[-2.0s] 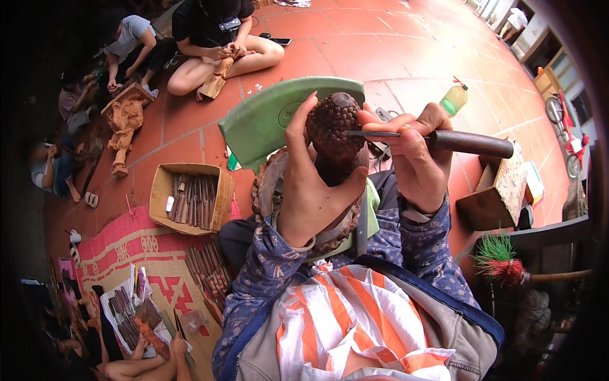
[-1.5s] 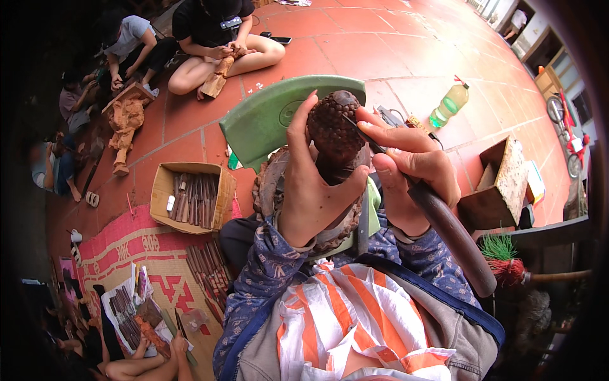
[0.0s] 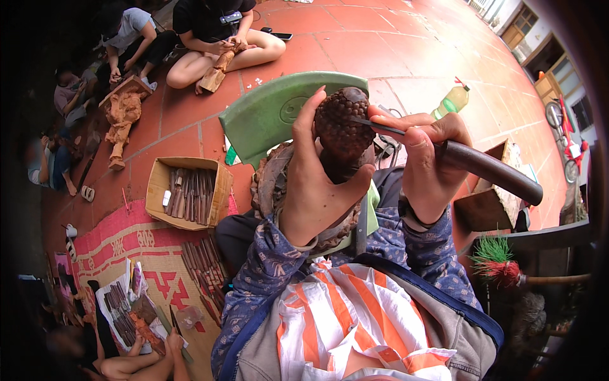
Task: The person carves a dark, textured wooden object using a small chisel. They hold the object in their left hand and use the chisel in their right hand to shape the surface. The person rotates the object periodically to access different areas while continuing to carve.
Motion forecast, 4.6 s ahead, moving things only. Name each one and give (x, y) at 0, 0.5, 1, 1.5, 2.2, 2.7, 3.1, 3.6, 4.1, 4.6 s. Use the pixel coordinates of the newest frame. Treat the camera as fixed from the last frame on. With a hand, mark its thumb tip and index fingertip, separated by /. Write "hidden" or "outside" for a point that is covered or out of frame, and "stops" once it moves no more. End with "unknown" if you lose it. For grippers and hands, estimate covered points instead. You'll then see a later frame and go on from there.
wooden-handled carving chisel: (447, 152) (460, 133) (461, 94) (453, 143) (431, 202) (437, 185) (418, 210) (393, 220) (420, 197) (393, 213)
left hand: (368, 168)/(321, 91) (370, 167)/(321, 94) (367, 169)/(321, 98) (370, 168)/(323, 96) (368, 168)/(323, 94) (368, 163)/(324, 95) (369, 167)/(324, 94) (379, 170)/(324, 97) (374, 167)/(325, 92) (382, 172)/(321, 95)
right hand: (403, 134)/(418, 135) (410, 120)/(428, 124) (404, 102)/(432, 107) (402, 135)/(420, 131) (376, 163)/(402, 162) (382, 157)/(404, 159) (371, 172)/(394, 170) (372, 175)/(378, 179) (371, 177)/(396, 172) (361, 175)/(376, 171)

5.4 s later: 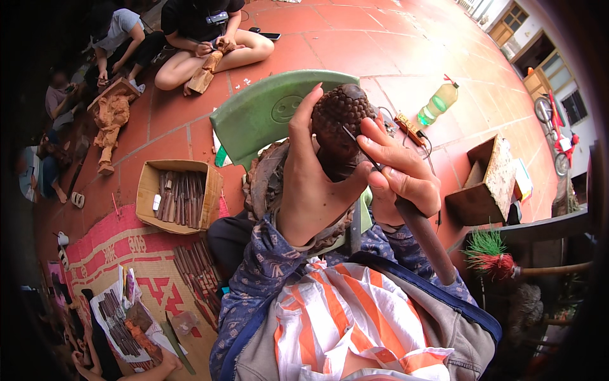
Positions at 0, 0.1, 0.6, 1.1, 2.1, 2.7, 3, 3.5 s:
wooden-handled carving chisel: (403, 205) (404, 203) (420, 191) (411, 212) (447, 191) (434, 199) (433, 191) (435, 179)
dark wooden Buddha statue: (335, 162) (335, 162) (334, 161) (338, 162) (329, 174) stops
left hand: (380, 166)/(318, 89) (381, 165)/(318, 89) (371, 163)/(319, 88) (366, 162)/(321, 90) (347, 204)/(285, 134) unknown
right hand: (360, 175)/(386, 170) (361, 175)/(386, 170) (373, 163)/(395, 162) (363, 157)/(390, 168) (409, 188)/(418, 182) (402, 186)/(408, 187) (412, 182)/(413, 174) (460, 186)/(416, 168)

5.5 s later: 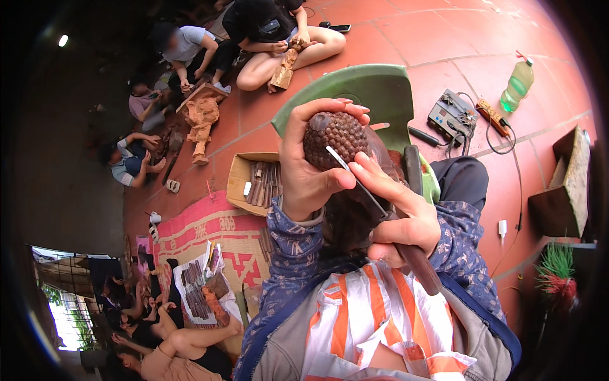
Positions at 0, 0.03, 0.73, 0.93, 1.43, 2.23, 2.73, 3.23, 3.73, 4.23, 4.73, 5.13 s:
wooden-handled carving chisel: (390, 219) (390, 220) (388, 222) (388, 223) (390, 234) (396, 230) (396, 231) (396, 230) (395, 239) (401, 222) (403, 220) (396, 224)
left hand: (351, 197)/(337, 100) (352, 196)/(338, 101) (353, 191)/(340, 102) (354, 187)/(341, 102) (349, 182)/(339, 104) (350, 203)/(339, 105) (354, 199)/(340, 105) (357, 204)/(340, 105) (352, 194)/(340, 103) (355, 193)/(339, 104) (354, 193)/(337, 108) (353, 185)/(339, 109)
right hand: (367, 267)/(373, 235) (367, 266)/(373, 235) (362, 262)/(372, 234) (356, 262)/(369, 236) (349, 265)/(372, 239) (359, 261)/(376, 234) (355, 265)/(374, 235) (369, 279)/(378, 236) (348, 274)/(375, 238) (383, 276)/(378, 228) (372, 253)/(378, 230) (358, 254)/(374, 228)

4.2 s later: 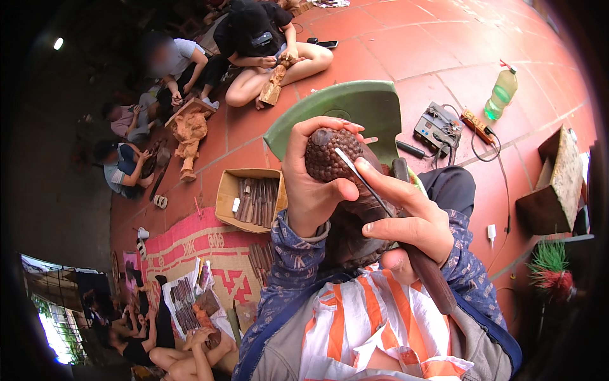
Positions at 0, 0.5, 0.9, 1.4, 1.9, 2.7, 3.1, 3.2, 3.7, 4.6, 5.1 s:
wooden-handled carving chisel: (400, 227) (400, 225) (394, 229) (404, 226) (408, 228) (410, 226) (413, 226) (416, 227) (421, 221) (410, 231) (374, 255)
left hand: (357, 201)/(336, 119) (355, 202)/(333, 122) (354, 194)/(335, 124) (357, 194)/(336, 124) (358, 195)/(336, 124) (359, 192)/(338, 123) (362, 193)/(339, 122) (362, 190)/(339, 123) (365, 181)/(339, 124) (362, 187)/(338, 124) (350, 207)/(346, 120)
right hand: (387, 278)/(377, 234) (374, 258)/(377, 236) (360, 260)/(373, 234) (375, 251)/(380, 236) (375, 251)/(383, 235) (385, 248)/(386, 225) (375, 247)/(389, 228) (376, 245)/(391, 226) (397, 245)/(404, 224) (366, 253)/(396, 223) (345, 250)/(368, 240)

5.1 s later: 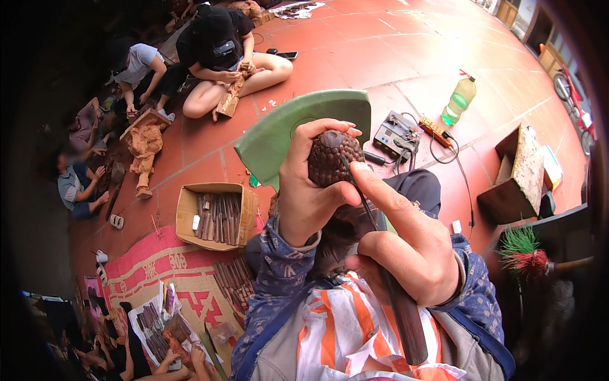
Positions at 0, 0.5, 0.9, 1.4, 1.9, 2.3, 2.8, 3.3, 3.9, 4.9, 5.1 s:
wooden-handled carving chisel: (383, 255) (378, 268) (375, 273) (421, 257) (439, 196) (432, 216) (428, 198) (419, 167) (415, 157) (418, 152) (421, 155)
left hand: (359, 209)/(337, 124) (362, 196)/(346, 123) (371, 182)/(349, 123) (378, 198)/(344, 124) (372, 196)/(320, 122) (355, 225)/(336, 214) (354, 206)/(329, 207) (383, 182)/(288, 103) (369, 152)/(329, 127) (370, 151)/(334, 130) (372, 152)/(335, 129)
right hand: (351, 255)/(377, 241) (350, 243)/(375, 242) (350, 230)/(367, 234) (376, 255)/(401, 233) (422, 215)/(427, 193) (412, 242)/(410, 231) (388, 219)/(396, 204) (380, 169)/(398, 159) (380, 161)/(393, 155) (384, 157)/(398, 149) (386, 159)/(401, 153)

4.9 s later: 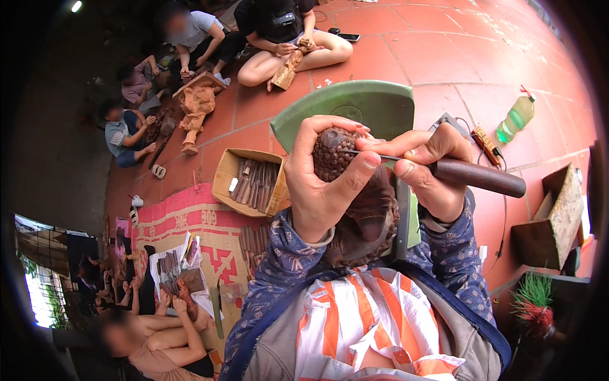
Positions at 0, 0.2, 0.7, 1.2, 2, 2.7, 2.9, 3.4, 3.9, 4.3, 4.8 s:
wooden-handled carving chisel: (436, 169) (438, 172) (439, 184) (435, 196) (437, 209) (444, 196) (443, 198) (449, 196) (435, 209) (429, 220) (436, 201)
left hand: (381, 156)/(351, 126) (383, 158)/(352, 126) (383, 163)/(353, 124) (381, 168)/(352, 124) (375, 170)/(353, 122) (386, 169)/(352, 122) (386, 167)/(354, 121) (393, 190)/(351, 120) (382, 177)/(351, 121) stops
right hand: (396, 165)/(415, 160) (397, 168)/(417, 164) (394, 176)/(417, 170) (386, 181)/(416, 184) (378, 181)/(409, 192) (394, 179)/(420, 180) (395, 176)/(420, 180) (406, 184)/(424, 184) (386, 193)/(407, 192) (379, 192)/(400, 193) (387, 188)/(405, 190)

